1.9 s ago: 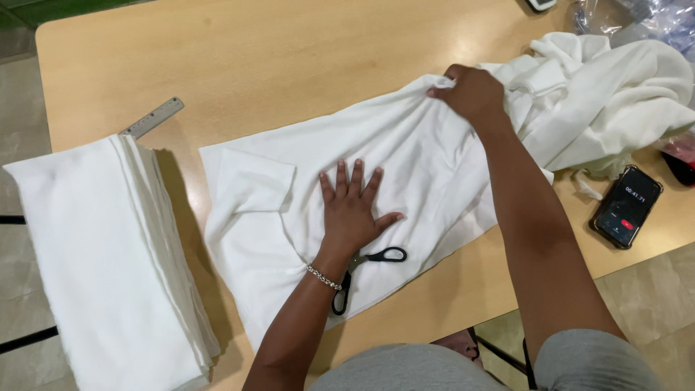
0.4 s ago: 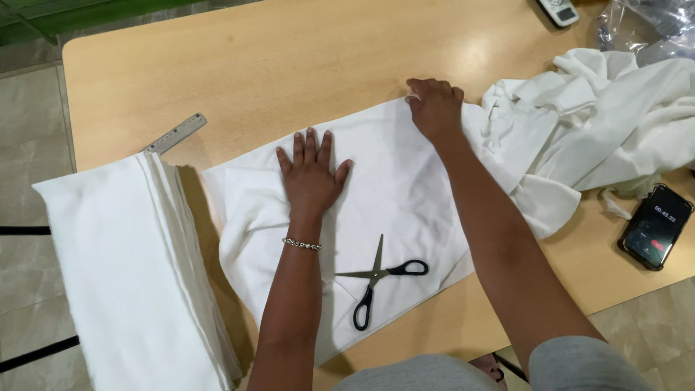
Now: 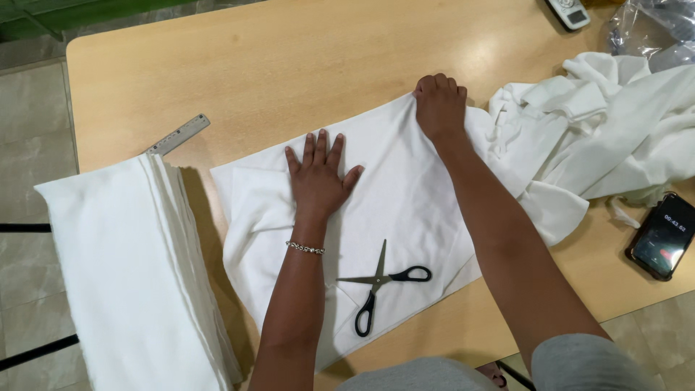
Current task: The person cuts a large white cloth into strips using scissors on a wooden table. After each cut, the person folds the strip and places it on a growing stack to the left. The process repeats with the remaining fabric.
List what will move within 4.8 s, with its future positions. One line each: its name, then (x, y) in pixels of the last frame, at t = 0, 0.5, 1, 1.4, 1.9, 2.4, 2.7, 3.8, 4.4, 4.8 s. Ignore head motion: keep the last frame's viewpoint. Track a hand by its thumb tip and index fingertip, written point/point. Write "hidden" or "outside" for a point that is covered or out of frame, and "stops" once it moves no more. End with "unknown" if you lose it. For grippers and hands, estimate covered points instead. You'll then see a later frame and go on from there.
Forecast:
black-handled scissors: (378, 281) (378, 281) (378, 281) (378, 281) (378, 281) (378, 281) (378, 281) (378, 281) (386, 306) (444, 273)
large white cloth: (478, 179) (475, 177) (475, 177) (461, 189) (464, 188) (472, 200) (470, 209) stops
left hand: (361, 167)/(341, 139) (351, 163)/(338, 138) (358, 189)/(348, 170) (425, 284)/(403, 237) (457, 323)/(449, 279) (460, 355)/(463, 299) (467, 374)/(466, 317) (402, 301)/(376, 249) (365, 283)/(355, 258) (365, 289)/(347, 260)
right hand: (417, 94)/(425, 94) (370, 137)/(374, 113) (443, 212)/(438, 197) (484, 236)/(483, 236) (472, 205)/(494, 203) (534, 244)/(542, 237) (516, 249)/(511, 246) (433, 230)/(463, 199) (410, 294)/(404, 272) (462, 262)/(454, 239)

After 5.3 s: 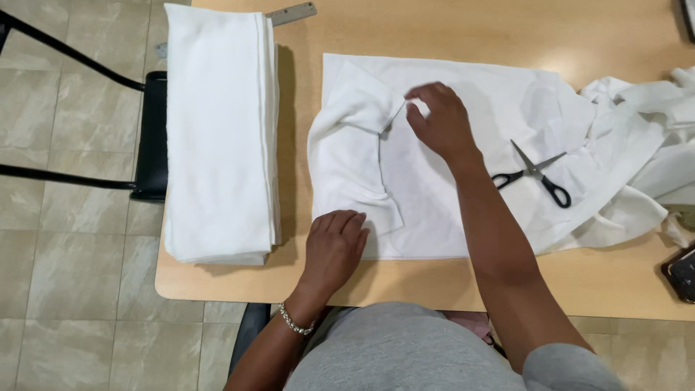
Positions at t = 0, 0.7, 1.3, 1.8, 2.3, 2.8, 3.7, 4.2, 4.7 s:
white cloth strip: (350, 152) (350, 155) (396, 134) (363, 167) (355, 165) (355, 162) (351, 161) (356, 160) (352, 165)
left hand: (365, 229)/(363, 215) (347, 222)/(295, 181) (380, 270)/(376, 257) (361, 251)/(352, 251) (355, 249)/(350, 240) (355, 250)/(348, 246) (339, 247)/(338, 250) (333, 248)/(334, 246) (321, 259)/(317, 242)
right hand: (412, 105)/(408, 98) (364, 91)/(350, 68) (405, 12)/outside (356, 64)/(362, 64) (344, 59)/(346, 59) (344, 56)/(346, 55) (364, 75)/(371, 60) (376, 248)/(377, 240) (381, 256)/(382, 256)

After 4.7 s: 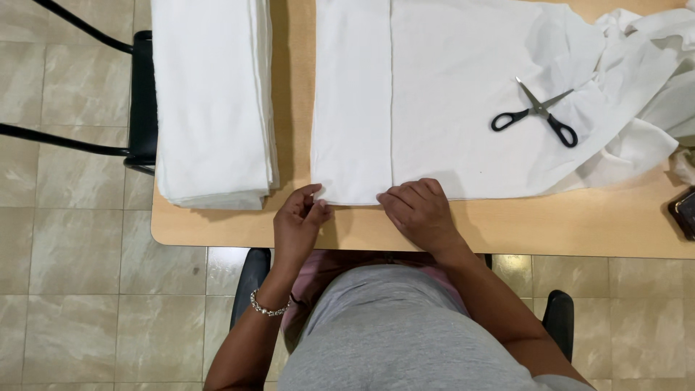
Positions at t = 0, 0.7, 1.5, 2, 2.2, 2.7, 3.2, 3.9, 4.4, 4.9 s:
black-handled scissors: (539, 109) (539, 109) (539, 109) (539, 109) (539, 109) (539, 109) (539, 109) (549, 98) (548, 99) (544, 113)
white cloth strip: (352, 100) (367, 86) stops
left hand: (321, 203)/(316, 186) (346, 196)/(339, 186) (385, 34)/(367, 8) (365, 23)/(352, 1) (357, 12)/outside (367, 5)/outside (394, 125)/(377, 87) (403, 193)/(394, 138) (410, 241)/(402, 201) (429, 205)/(424, 179)
right hand: (383, 198)/(384, 198) (411, 193)/(404, 189) (396, 18)/outside (372, 16)/outside (369, 12)/outside outside (481, 89)/(483, 65) (553, 112)/(556, 100) (571, 135)/(568, 120) (534, 147)/(549, 130)

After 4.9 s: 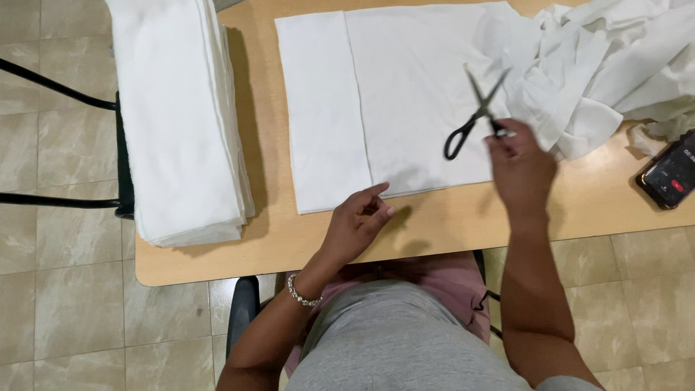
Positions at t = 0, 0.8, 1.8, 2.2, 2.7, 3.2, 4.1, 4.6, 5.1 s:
black-handled scissors: (483, 110) (374, 195) (398, 235) (382, 229) (386, 232) (386, 235) (383, 232) (381, 224) (381, 223)
left hand: (394, 212)/(388, 188) (375, 198)/(373, 202) (358, 210)/(361, 195) (358, 201)/(360, 192) (365, 201)/(370, 190) (366, 209)/(367, 195) (360, 190)/(366, 201) (361, 190)/(363, 202) (362, 192)/(362, 205)
right hand: (486, 142)/(496, 125) (397, 210)/(376, 200) (400, 242)/(388, 254) (381, 240)/(373, 251) (384, 243)/(377, 253) (382, 247)/(376, 257) (376, 245)/(372, 255) (375, 233)/(373, 248) (371, 234)/(374, 255)

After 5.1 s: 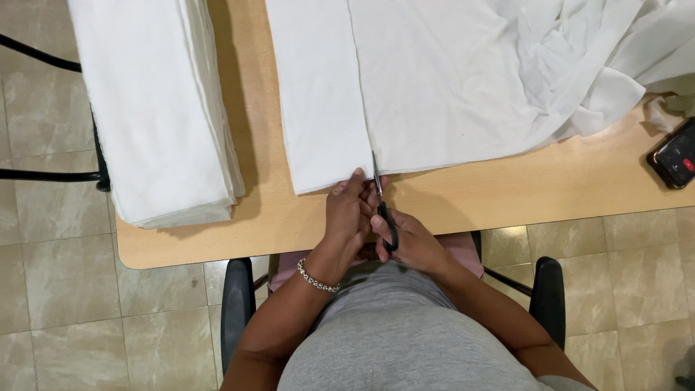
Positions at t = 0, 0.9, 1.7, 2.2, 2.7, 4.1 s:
black-handled scissors: (381, 202) (382, 200) (379, 190) (379, 187) (378, 177) (379, 170)
left hand: (361, 169)/(361, 183) (361, 163)/(361, 176) (363, 167)/(362, 186) (364, 168)/(367, 186) (364, 168)/(369, 183) (365, 220)/(362, 206)
right hand: (371, 215)/(373, 236) (375, 207)/(374, 226) (369, 196)/(374, 220) (366, 196)/(370, 217) (365, 187)/(373, 209) (368, 172)/(375, 198)

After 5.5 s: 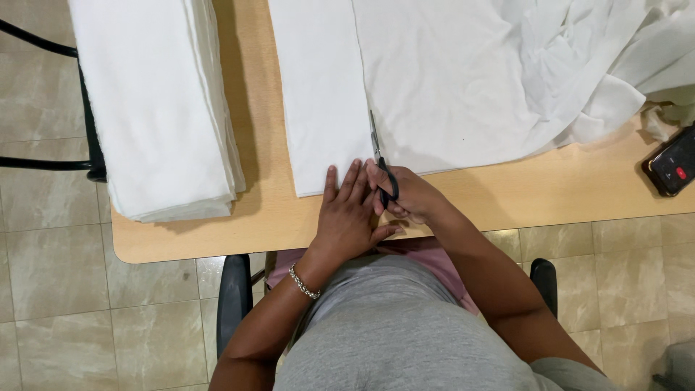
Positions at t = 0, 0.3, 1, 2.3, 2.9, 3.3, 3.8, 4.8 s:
black-handled scissors: (379, 159) (380, 161) (376, 166) (373, 151) (373, 145) (376, 138) (373, 132) (373, 115)
left hand: (403, 232)/(383, 175) (386, 236)/(378, 192) (358, 119)/(353, 84) (357, 143)/(352, 110) (356, 144)/(352, 111) (385, 202)/(381, 169) (404, 217)/(380, 164) (402, 216)/(387, 161)
right hand: (366, 159)/(372, 185) (366, 163)/(372, 188) (360, 173)/(369, 194) (355, 155)/(369, 181) (355, 147)/(368, 175) (362, 134)/(370, 169) (355, 133)/(367, 163) (356, 114)/(367, 147)

